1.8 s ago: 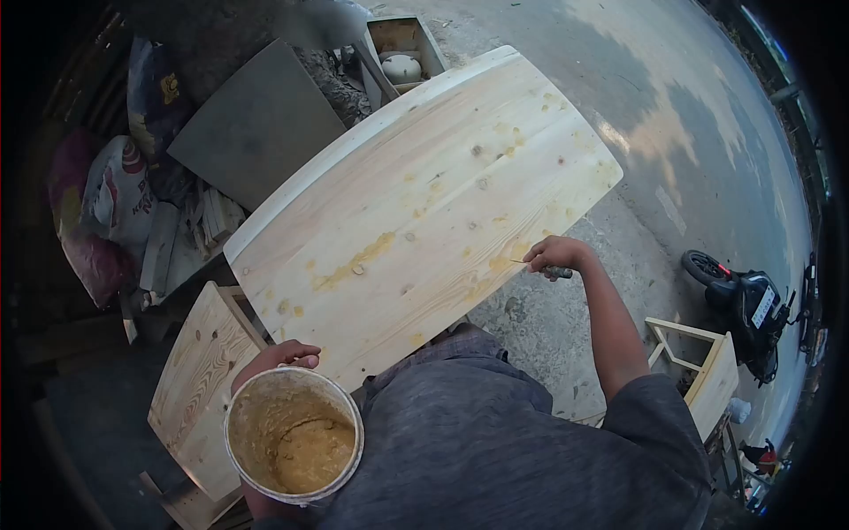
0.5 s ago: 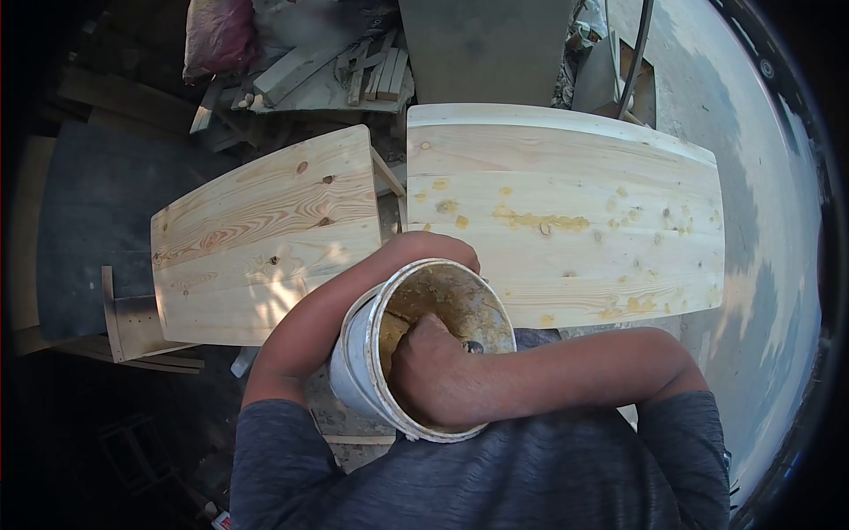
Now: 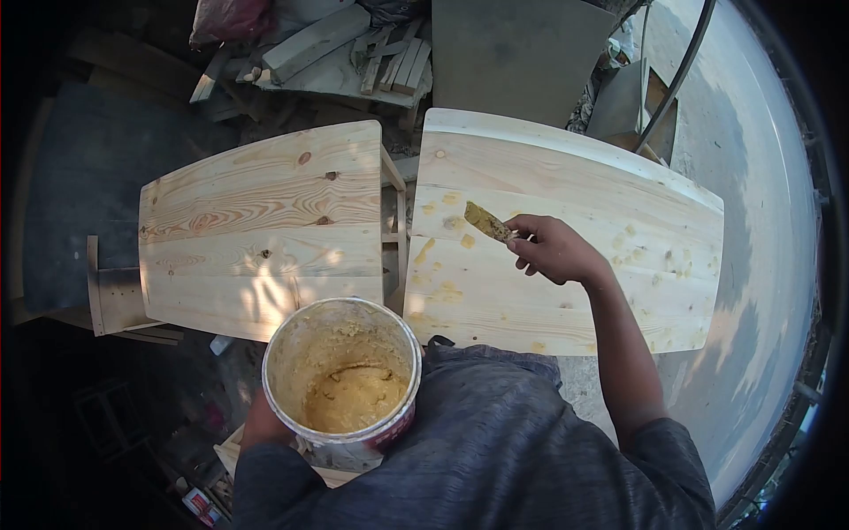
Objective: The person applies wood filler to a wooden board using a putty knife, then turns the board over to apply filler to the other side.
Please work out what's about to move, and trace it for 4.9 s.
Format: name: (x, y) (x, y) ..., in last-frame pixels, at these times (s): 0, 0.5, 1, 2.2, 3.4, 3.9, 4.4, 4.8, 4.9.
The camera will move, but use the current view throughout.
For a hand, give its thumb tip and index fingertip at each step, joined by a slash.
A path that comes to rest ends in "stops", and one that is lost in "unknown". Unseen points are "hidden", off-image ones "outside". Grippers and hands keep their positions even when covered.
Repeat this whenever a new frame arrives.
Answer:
white plastic bucket of wood filler: (342, 376) (306, 478) (312, 471) (309, 464) stops
putty knife: (507, 235) (450, 198) (443, 187) (435, 192) (440, 148) (444, 148) (441, 110) (442, 122) (440, 117)
left hand: (385, 360)/(385, 356) (357, 417)/(373, 421) (329, 373)/(343, 376) (329, 359)/(340, 363) (322, 353)/(330, 360) (325, 351)/(332, 360) (319, 355)/(327, 364) stops
right hand: (515, 243)/(508, 236) (459, 210)/(456, 205) (456, 197)/(456, 195) (447, 196)/(442, 194) (455, 153)/(440, 150) (463, 155)/(448, 155) (458, 119)/(442, 112) (456, 127)/(453, 127) (455, 117)/(452, 119)

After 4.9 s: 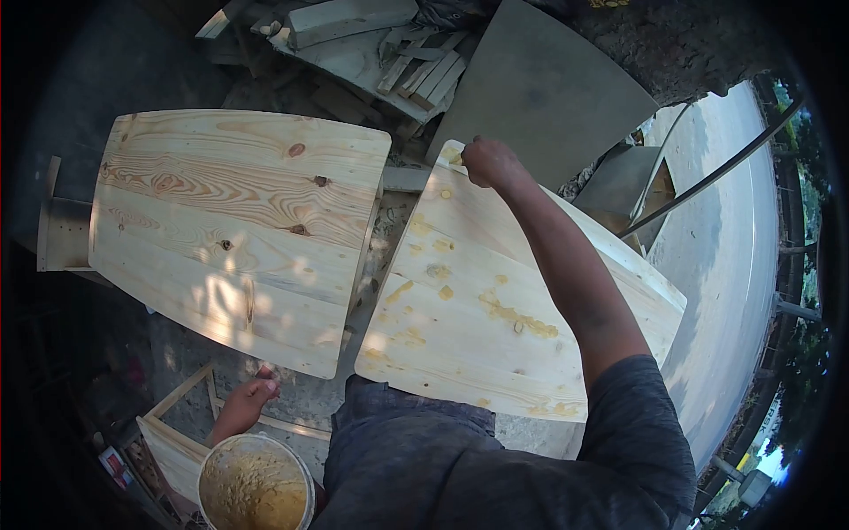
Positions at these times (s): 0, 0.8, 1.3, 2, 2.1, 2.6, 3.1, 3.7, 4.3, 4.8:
white plastic bucket of wood filler: (259, 488) (254, 477) (251, 472) (250, 470) (251, 467) (258, 470) (259, 475) (256, 472) (298, 495) (295, 505)
putty knife: (462, 159) (454, 149) (499, 188) (525, 218) (520, 245) (470, 252) (539, 256) (502, 275) (549, 237) (553, 201)
left hand: (271, 385)/(276, 392) (275, 374)/(278, 379) (277, 369)/(280, 379) (283, 362)/(280, 364) (287, 365)/(284, 367) (305, 370)/(298, 365) (305, 379)/(301, 376) (304, 374)/(300, 371) (330, 393)/(324, 390) (315, 420)/(307, 426)
right hand: (478, 166)/(474, 165) (472, 164)/(467, 161) (512, 197)/(504, 194) (539, 230)/(528, 224) (532, 254)/(520, 242) (483, 270)/(480, 264) (552, 269)/(542, 257) (510, 290)/(507, 288) (559, 246)/(554, 242) (560, 212)/(555, 208)

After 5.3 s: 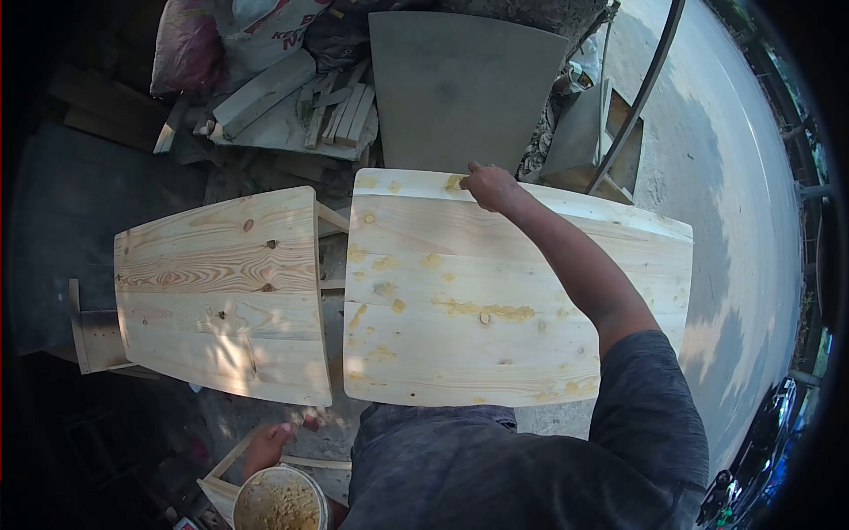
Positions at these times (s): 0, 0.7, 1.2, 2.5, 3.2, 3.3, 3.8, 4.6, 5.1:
white plastic bucket of wood filler: (283, 503) (283, 495) (280, 494) (347, 512) (343, 515) (352, 519) outside (360, 529) outside
putty knife: (464, 183) (519, 191) (519, 189) (545, 278) (573, 289) (588, 301) (609, 225) (605, 217) (581, 210)
left hand: (286, 428)/(288, 432) (289, 420)/(293, 424) (286, 416)/(287, 419) (376, 416)/(366, 416) (361, 438)/(357, 435) (369, 443)/(364, 440) (382, 460)/(374, 457) (365, 459)/(359, 457) (363, 461)/(358, 460)
right hand: (479, 191)/(475, 186) (534, 194)/(520, 192) (533, 194)/(529, 189) (542, 298)/(543, 287) (583, 301)/(575, 299) (594, 308)/(584, 302) (610, 239)/(608, 228) (612, 222)/(608, 220) (588, 219)/(584, 218)

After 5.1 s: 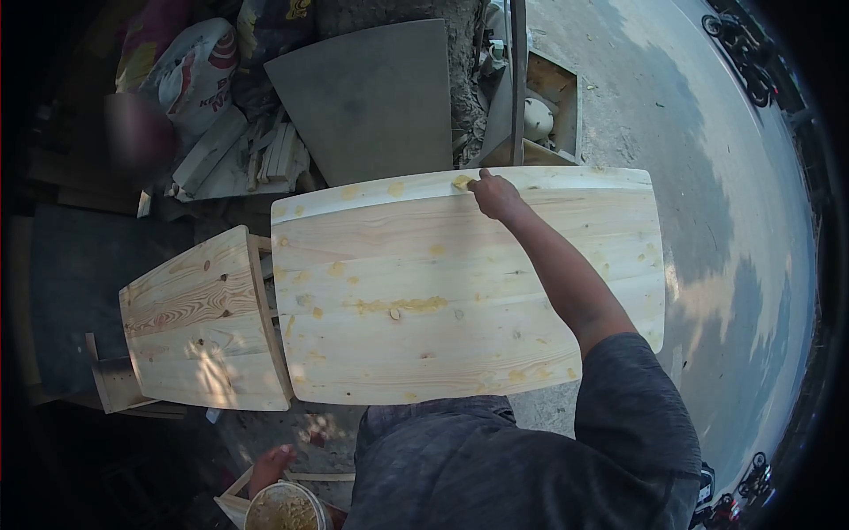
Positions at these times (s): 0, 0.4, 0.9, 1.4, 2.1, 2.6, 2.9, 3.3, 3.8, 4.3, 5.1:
white plastic bucket of wood filler: (287, 511) (292, 514) (290, 509) (284, 497) (297, 504) (287, 486) (281, 472) (269, 464) (294, 473) (417, 512) (425, 517)
putty knife: (472, 185) (471, 194) (519, 229) (504, 242) (477, 315) hidden hidden hidden (574, 376) (612, 200) (593, 188)
left hand: (284, 447)/(290, 450) (284, 451)/(290, 453) (287, 445)/(293, 446) (287, 421)/(290, 421) (302, 426)/(303, 426) (358, 443)/(356, 411) (361, 430)/(357, 406) (348, 414)/(344, 399) (357, 394)/(355, 390) (432, 424)/(428, 424) (416, 444)/(414, 443)
right hand: (481, 192)/(480, 192) (481, 192)/(481, 190) (531, 226)/(527, 225) (514, 255)/(511, 250) (488, 326)/(478, 311) (322, 505)/(319, 493) (312, 508)/(306, 498) (286, 500)/(283, 491) (578, 379)/(571, 377) (621, 213)/(612, 202) (606, 195)/(602, 195)

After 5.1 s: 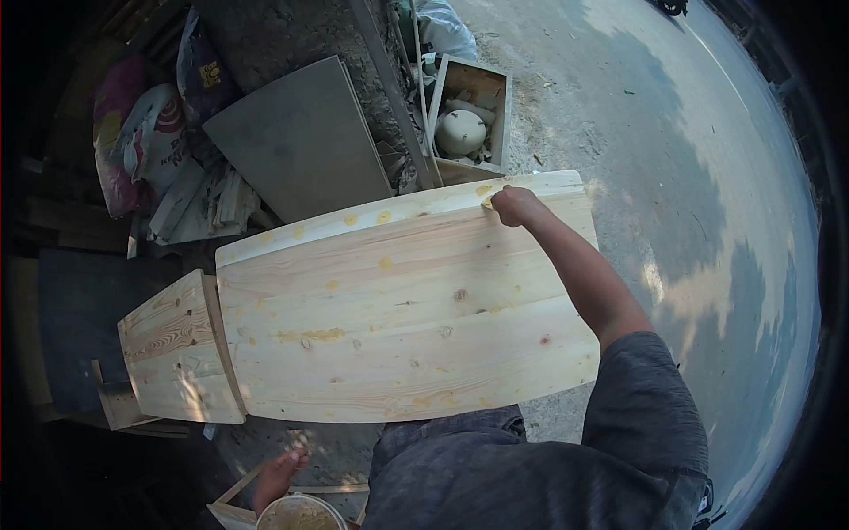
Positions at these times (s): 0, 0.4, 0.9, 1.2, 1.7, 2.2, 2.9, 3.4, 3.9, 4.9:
white plastic bucket of wood filler: (301, 515) (296, 511) (295, 486) (301, 469) (307, 482) (309, 489) (320, 496) (319, 497) (320, 493) (317, 501)
putty knife: (491, 204) (484, 188) (482, 261) (574, 233) (570, 186) (554, 191) (584, 186) (580, 181) (584, 187) (578, 193)
left hand: (293, 454)/(301, 454) (291, 452)/(299, 454) (301, 431)/(307, 434) (317, 407)/(321, 410) (313, 435)/(322, 438) (314, 429)/(317, 433) (321, 442)/(324, 446) (319, 441)/(320, 444) (321, 435)/(323, 438) (318, 444)/(321, 446)
right hand: (506, 209)/(504, 209) (503, 194)/(502, 193) (497, 270)/(483, 259) (580, 244)/(574, 232) (581, 199)/(575, 192) (566, 201)/(563, 198) (595, 197)/(585, 191) (593, 188)/(589, 186) (598, 200)/(595, 198) (591, 199)/(587, 197)

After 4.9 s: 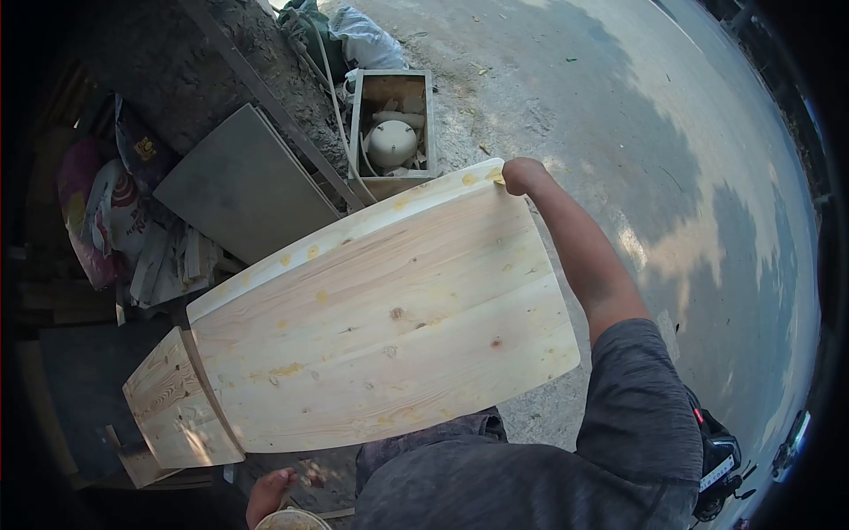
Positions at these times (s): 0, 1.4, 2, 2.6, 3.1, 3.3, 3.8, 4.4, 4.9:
white plastic bucket of wood filler: (292, 522) (287, 519) (286, 517) (285, 520) outside outside outside outside outside
putty knife: (501, 182) (518, 216) (523, 230) (525, 242) (342, 464) outside hidden hidden outside
left hand: (282, 471)/(291, 473) (280, 463)/(288, 465) (282, 453)/(288, 455) (283, 452)/(290, 454) (296, 452)/(296, 451) (303, 456)/(300, 455) (277, 498)/(277, 496) (255, 493)/(258, 491) (233, 506)/(240, 506)
right hand: (515, 185)/(513, 184) (530, 211)/(527, 211) (538, 239)/(536, 238) (540, 243)/(537, 241) (356, 471)/(343, 458) outside outside outside outside

